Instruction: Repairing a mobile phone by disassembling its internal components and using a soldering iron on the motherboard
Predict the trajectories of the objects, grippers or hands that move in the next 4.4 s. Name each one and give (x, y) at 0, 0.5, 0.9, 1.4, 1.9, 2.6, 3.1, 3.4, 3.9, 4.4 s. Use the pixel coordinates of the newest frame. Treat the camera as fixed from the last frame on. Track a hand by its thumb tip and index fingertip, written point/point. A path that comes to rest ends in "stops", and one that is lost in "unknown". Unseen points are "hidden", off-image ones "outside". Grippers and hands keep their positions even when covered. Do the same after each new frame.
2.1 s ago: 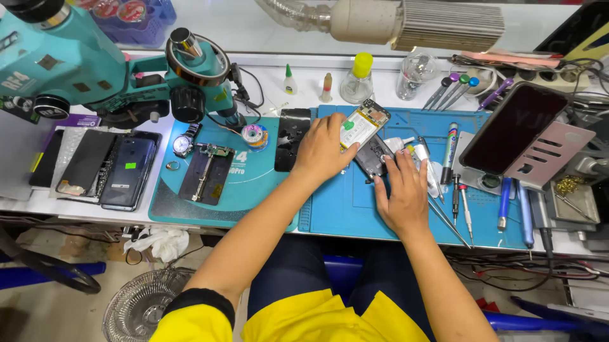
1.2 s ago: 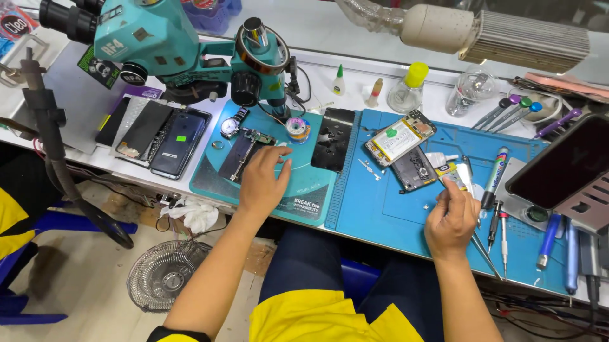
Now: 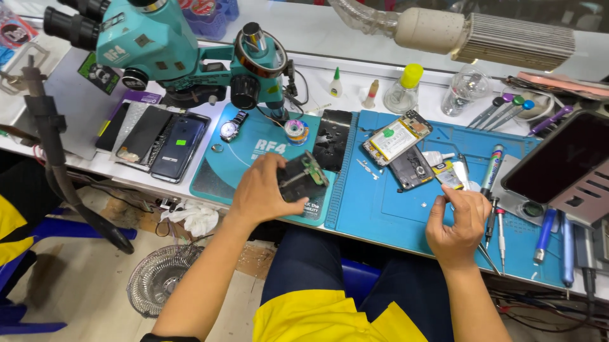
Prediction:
dark phone frame with green circuit board: (301, 179) (375, 203) (378, 199) (366, 198) stops
soldering iron with black cord: hidden outside outside outside outside outside (506, 232) (510, 240) (487, 227) (437, 219)
small solder wire spool: (296, 131) (296, 131) (296, 131) (296, 131) (297, 127) (300, 121) (297, 132) (301, 133) (292, 138) (282, 144)
left hand: (306, 204)/(281, 165) (366, 224)/(368, 185) (372, 223)/(376, 184) (293, 149)/(288, 141) (312, 120)/(322, 103) (311, 114)/(315, 102) (267, 139)/(273, 126) (317, 131)/(296, 119) (299, 144)/(323, 141) (327, 175)/(332, 157)
right hand: (443, 195)/(442, 187) outside outside outside outside (579, 250)/(580, 229) (487, 227)/(483, 213) (485, 232)/(482, 219) (468, 232)/(463, 217) (421, 217)/(423, 201)

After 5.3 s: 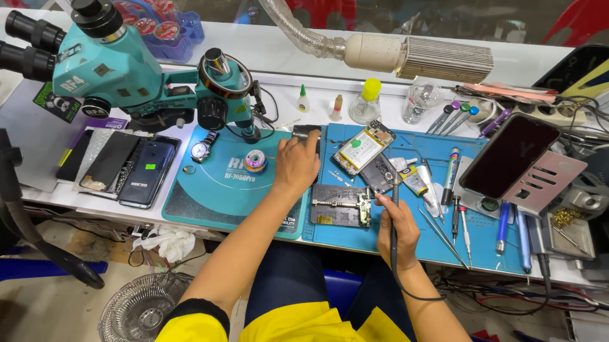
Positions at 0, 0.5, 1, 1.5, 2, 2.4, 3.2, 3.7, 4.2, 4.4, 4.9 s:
dark phone frame with green circuit board: (341, 206) (341, 206) (341, 206) (338, 204) (346, 206) (345, 205) (350, 204) stops
soldering iron with black cord: (395, 204) (394, 204) (374, 189) (374, 186) (384, 201) (409, 209) (406, 218) stops
left hand: (314, 156)/(318, 135) (312, 156)/(316, 137) (309, 187)/(309, 184) (317, 193)/(317, 192) (354, 199)/(352, 196) (354, 203)/(354, 203) (357, 211)/(355, 210) (360, 211)/(356, 211) (354, 210)/(359, 209) (355, 209)/(359, 206) (358, 212)/(352, 213)
right hand: (385, 209)/(378, 196) (383, 210)/(376, 197) (354, 190)/(360, 186) (355, 181)/(360, 180) (362, 197)/(370, 196) (412, 205)/(401, 200) (400, 208)/(397, 214) stops

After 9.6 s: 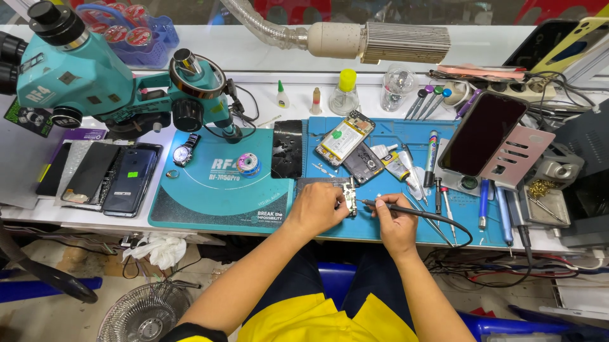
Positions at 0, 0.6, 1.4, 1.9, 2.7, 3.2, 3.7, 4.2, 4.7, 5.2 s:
dark phone frame with green circuit board: (340, 195) (340, 195) (336, 197) (335, 199) (333, 208) stops
soldering iron with black cord: (387, 205) (387, 206) (398, 200) (400, 199) (391, 200) (388, 203) stops
left hand: (343, 203)/(339, 205) (344, 203)/(340, 205) (352, 205)/(340, 181) (341, 223)/(341, 169) (342, 194)/(338, 193) (342, 196)/(341, 196) (342, 194)/(344, 192) (340, 197)/(343, 198) (334, 192)/(344, 198) (334, 193)/(346, 198)
right hand: (380, 199)/(376, 201) (380, 200)/(377, 201) (392, 195)/(387, 195) (395, 194)/(391, 194) (387, 192)/(382, 198) (382, 195)/(378, 202) stops

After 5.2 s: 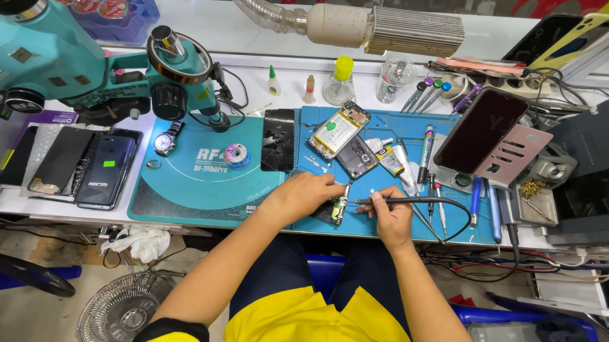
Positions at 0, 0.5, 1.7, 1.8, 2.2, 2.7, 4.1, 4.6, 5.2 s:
left hand: (327, 188)/(339, 193) (329, 190)/(338, 194) (327, 192)/(336, 196) (327, 192)/(336, 195) (328, 192)/(337, 195) (332, 201)/(334, 196) stops

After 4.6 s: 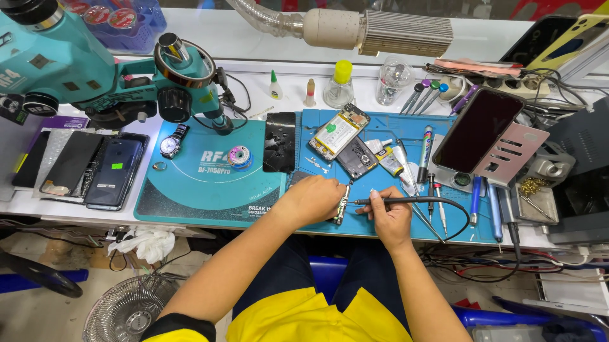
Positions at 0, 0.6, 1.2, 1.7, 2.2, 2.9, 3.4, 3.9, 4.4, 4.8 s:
dark phone frame with green circuit board: (334, 206) (334, 206) (334, 206) (333, 205) (322, 200) (329, 206) stops
left hand: (331, 201)/(336, 193) (332, 202)/(337, 193) (331, 201)/(336, 192) (332, 201)/(336, 194) (312, 176)/(311, 174) (338, 197)/(331, 198) (336, 194)/(332, 197) stops

